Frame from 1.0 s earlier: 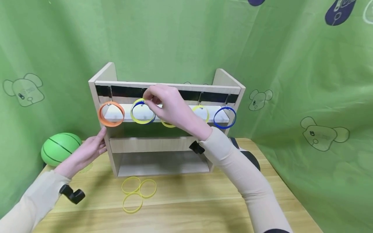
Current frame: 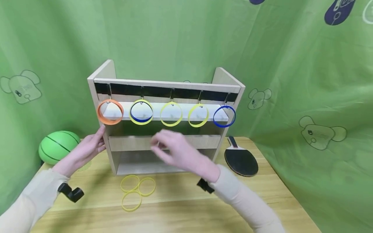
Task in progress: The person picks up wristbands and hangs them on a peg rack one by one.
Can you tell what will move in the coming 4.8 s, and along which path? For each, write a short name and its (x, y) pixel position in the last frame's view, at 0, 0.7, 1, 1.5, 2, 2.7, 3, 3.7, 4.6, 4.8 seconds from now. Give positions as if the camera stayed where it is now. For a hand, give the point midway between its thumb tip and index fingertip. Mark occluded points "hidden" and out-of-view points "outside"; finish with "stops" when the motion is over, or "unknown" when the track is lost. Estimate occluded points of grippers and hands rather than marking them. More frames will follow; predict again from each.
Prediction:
yellow wristband: (146, 186) (146, 186) (146, 187) (147, 187) (157, 189) (167, 152) (168, 132) (172, 114) stops
right hand: (161, 147) (164, 181) (163, 180) (164, 180) (168, 176) (179, 142) (182, 122) (186, 104) (160, 174) (155, 188)

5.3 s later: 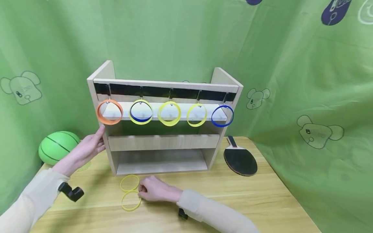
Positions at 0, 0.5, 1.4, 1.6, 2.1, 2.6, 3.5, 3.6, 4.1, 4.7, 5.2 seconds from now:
yellow wristband: (131, 201) (133, 203) (166, 167) (178, 149) (197, 114) stops
right hand: (150, 193) (151, 192) (177, 157) (190, 140) (212, 105) (212, 104) (192, 137) (183, 146) (154, 179) (148, 180) (148, 181)

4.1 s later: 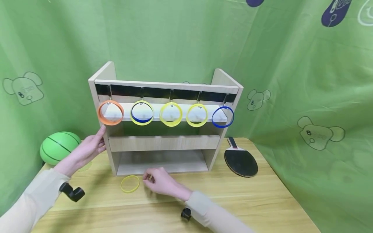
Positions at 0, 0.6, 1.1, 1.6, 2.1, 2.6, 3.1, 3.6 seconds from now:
yellow wristband: (130, 184) (130, 184) (130, 184) (136, 188) (162, 176) (198, 145) (223, 118) (224, 117)
right hand: (154, 179) (149, 180) (148, 181) (153, 178) (175, 166) (212, 136) (239, 108) (238, 107)

